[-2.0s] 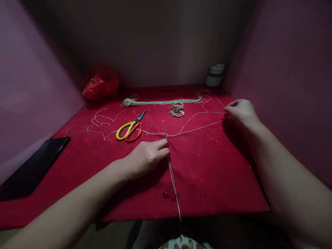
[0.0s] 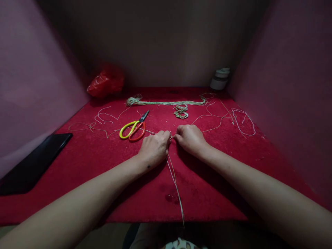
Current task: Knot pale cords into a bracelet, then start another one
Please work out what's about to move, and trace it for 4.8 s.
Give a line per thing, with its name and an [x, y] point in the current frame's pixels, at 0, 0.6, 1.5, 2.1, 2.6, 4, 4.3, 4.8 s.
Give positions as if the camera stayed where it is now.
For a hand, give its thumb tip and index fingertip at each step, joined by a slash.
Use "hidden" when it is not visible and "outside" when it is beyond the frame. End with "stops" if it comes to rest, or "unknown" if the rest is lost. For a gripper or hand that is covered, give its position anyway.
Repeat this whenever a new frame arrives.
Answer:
left hand: [168, 140]/[167, 141] [170, 141]/[167, 143] [179, 161]/[175, 164] [170, 157]/[168, 162] [140, 139]/[140, 138] [169, 139]/[165, 140] [171, 139]/[166, 140] [169, 139]/[168, 139]
right hand: [176, 135]/[177, 137] [177, 136]/[178, 138] [179, 139]/[182, 142] [185, 138]/[185, 139] [185, 137]/[187, 137] [177, 142]/[171, 140] [175, 141]/[170, 140] [177, 139]/[176, 142]

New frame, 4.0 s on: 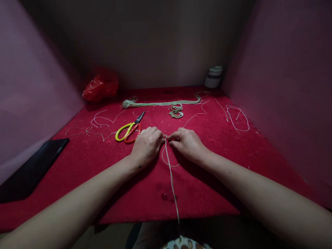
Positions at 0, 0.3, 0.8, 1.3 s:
left hand: [165, 139]/[161, 141] [166, 139]/[161, 140] [165, 140]/[163, 139] [171, 157]/[169, 160]
right hand: [172, 141]/[167, 140] [170, 140]/[166, 140] [172, 139]/[171, 142] [187, 123]/[188, 125]

